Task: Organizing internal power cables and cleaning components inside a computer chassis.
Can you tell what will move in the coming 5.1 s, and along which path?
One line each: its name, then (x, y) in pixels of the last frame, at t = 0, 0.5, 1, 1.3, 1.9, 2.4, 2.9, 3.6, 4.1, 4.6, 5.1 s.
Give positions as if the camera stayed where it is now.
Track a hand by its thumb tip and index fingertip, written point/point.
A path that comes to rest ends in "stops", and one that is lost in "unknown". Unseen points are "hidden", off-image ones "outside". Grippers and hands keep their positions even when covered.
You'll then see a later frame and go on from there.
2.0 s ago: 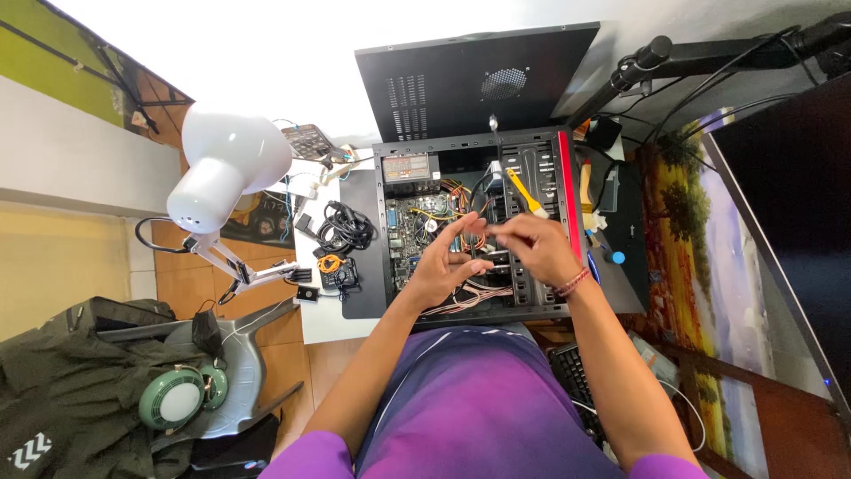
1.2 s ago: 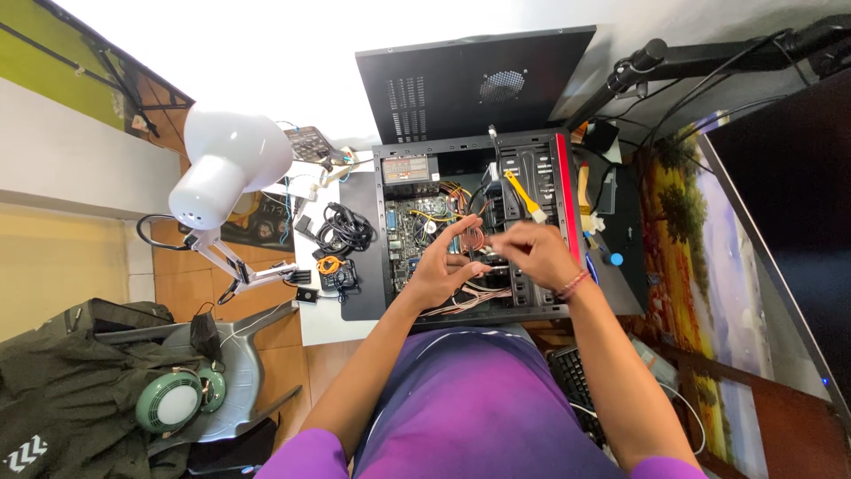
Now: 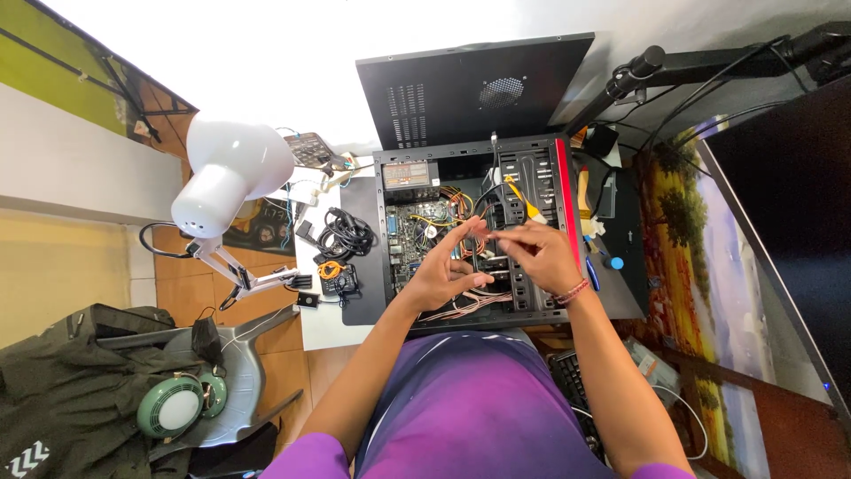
red-handled toothbrush: (492, 234) (492, 234) (489, 242) (489, 259) (493, 240) (490, 246) (491, 254) (513, 206) (493, 221) (477, 259) (477, 254)
black cable with connector: (477, 208) (477, 207) (475, 210) (477, 210) (476, 214) (480, 213) (486, 213) (480, 230) (474, 260) (469, 273) (467, 263)
left hand: (484, 280)/(476, 218) (481, 279)/(472, 216) (481, 280)/(473, 217) (482, 282)/(475, 219) (485, 288)/(481, 222) (485, 287)/(479, 221) (487, 287)/(481, 221) (490, 298)/(489, 238) (462, 259)/(465, 251) (468, 257)/(466, 252) (459, 240)/(463, 227)
right hand: (501, 245)/(494, 234) (500, 245)/(493, 231) (499, 252)/(491, 241) (499, 268)/(490, 257) (501, 250)/(493, 238) (499, 257)/(491, 243) (502, 263)/(495, 250) (505, 214)/(506, 198) (495, 229)/(492, 223) (476, 268)/(474, 264) (461, 272)/(464, 264)

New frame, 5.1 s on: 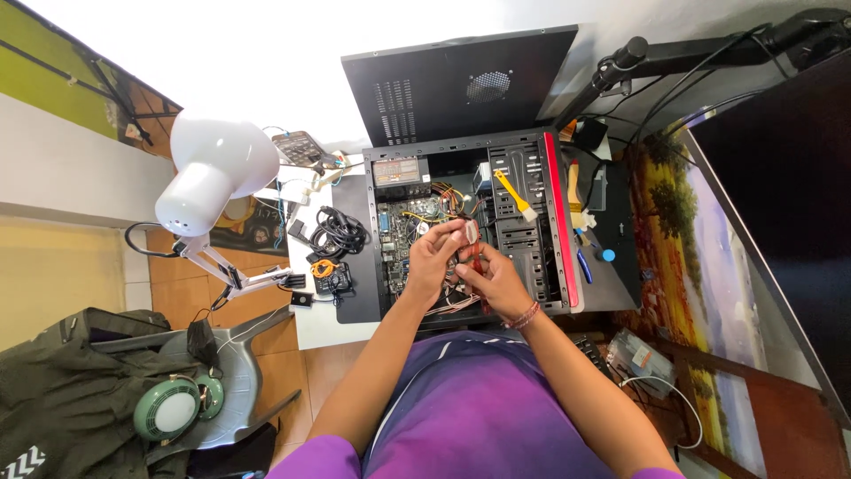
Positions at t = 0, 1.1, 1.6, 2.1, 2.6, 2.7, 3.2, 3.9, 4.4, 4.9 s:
red-handled toothbrush: (475, 250) (485, 238) (497, 228) (498, 226) (492, 231) (484, 247) (489, 244) (490, 250) (492, 253) (490, 259)
left hand: (457, 236)/(461, 224) (471, 239)/(471, 220) (480, 253)/(480, 220) (485, 263)/(485, 216) (480, 270)/(478, 219) (477, 271)/(476, 222) (484, 276)/(476, 213) (485, 278)/(485, 219) stops
right hand: (459, 268)/(462, 260) (491, 246)/(483, 234) (510, 233)/(508, 224) (513, 237)/(502, 226) (510, 241)/(498, 228) (508, 256)/(494, 243) (514, 252)/(500, 240) (514, 259)/(502, 248) (514, 263)/(501, 252) (512, 266)/(501, 257)

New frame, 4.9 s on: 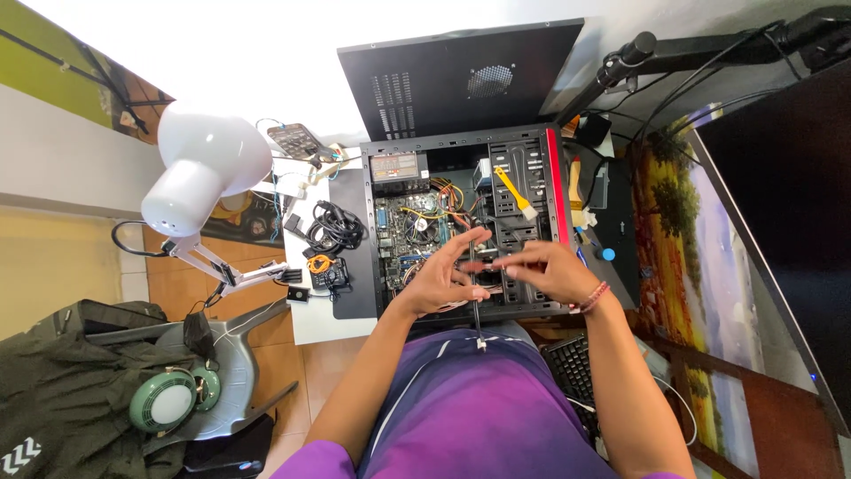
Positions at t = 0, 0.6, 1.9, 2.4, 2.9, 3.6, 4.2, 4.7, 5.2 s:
red-handled toothbrush: (487, 266) (488, 259) (530, 245) (518, 231) (508, 200) (465, 175) (492, 251) (482, 258) (482, 257)
black cable with connector: (475, 277) (473, 275) (466, 269) (460, 262) (464, 279) (471, 265) (469, 263) (466, 268) (464, 270)
left hand: (480, 295)/(482, 230) (478, 290)/(479, 226) (473, 288)/(472, 222) (469, 269)/(469, 232) (468, 261)/(468, 233) (477, 284)/(470, 230) (475, 277)/(470, 225) (474, 288)/(475, 235) (472, 289)/(472, 234)
right hand: (509, 274)/(498, 265) (509, 269)/(497, 257) (520, 257)/(519, 254) (500, 239)/(511, 236) (505, 214)/(502, 200) (472, 190)/(475, 173) (506, 255)/(504, 248) (504, 264)/(501, 254) (504, 264)/(502, 255)

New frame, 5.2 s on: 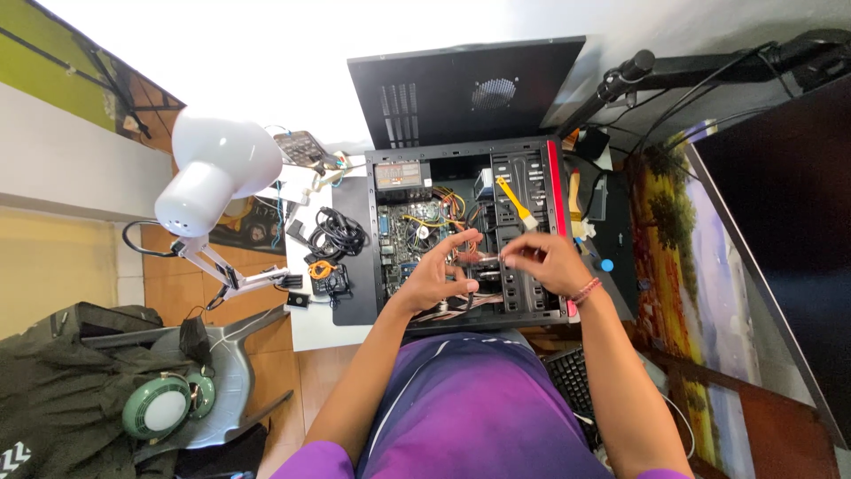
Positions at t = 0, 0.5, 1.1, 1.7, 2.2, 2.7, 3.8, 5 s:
red-handled toothbrush: (485, 257) (490, 259) (488, 264) (490, 259) (492, 260) (494, 250) (493, 257) (498, 244)
right hand: (507, 264)/(506, 256) (511, 266)/(508, 259) (504, 266)/(503, 260) (510, 261)/(506, 258) (510, 267)/(509, 261) (514, 254)/(512, 249) (513, 261)/(512, 257) (515, 248)/(515, 243)

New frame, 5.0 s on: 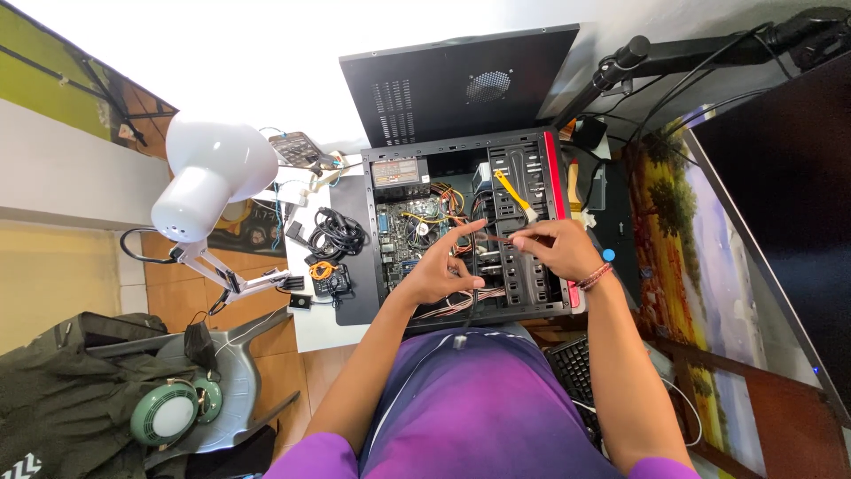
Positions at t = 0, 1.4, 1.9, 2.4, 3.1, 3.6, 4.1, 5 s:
red-handled toothbrush: (499, 239) (524, 219) (578, 184) (542, 194) (497, 236) (497, 239) (498, 241) (502, 235)
black cable with connector: (475, 262) (462, 244) (452, 277) (440, 301) (444, 306) stops
left hand: (482, 285)/(482, 224) (467, 237)/(470, 231) (469, 255)/(475, 226) (479, 276)/(473, 219) (483, 281)/(480, 222) stops
right hand: (516, 243)/(516, 237) (520, 243)/(513, 238) (549, 219)/(551, 209) (551, 202)/(523, 197) (511, 242)/(506, 234) (516, 240)/(511, 233) (510, 245)/(506, 236) (515, 240)/(512, 229)

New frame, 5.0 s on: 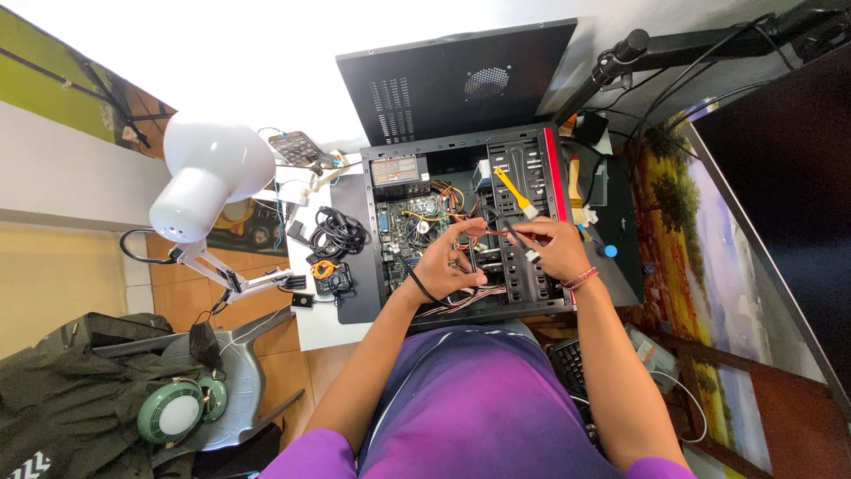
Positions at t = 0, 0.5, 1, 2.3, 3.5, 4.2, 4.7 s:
red-handled toothbrush: (497, 233) (496, 230) (495, 231) (490, 247) (506, 183) (495, 172) (492, 229)
black cable with connector: (445, 303) (444, 303) (444, 302) (444, 302) (439, 303) (439, 248) (447, 265)
left hand: (485, 282)/(482, 224) (483, 281)/(481, 222) (485, 279)/(482, 219) (486, 281)/(481, 218) (478, 293)/(482, 233) (468, 230)/(463, 200) (471, 248)/(467, 194)
right hand: (510, 238)/(508, 227) (514, 233)/(511, 224) (508, 235)/(508, 225) (509, 251)/(505, 245) (481, 205)/(481, 204) (514, 189)/(501, 191) (510, 234)/(508, 225)

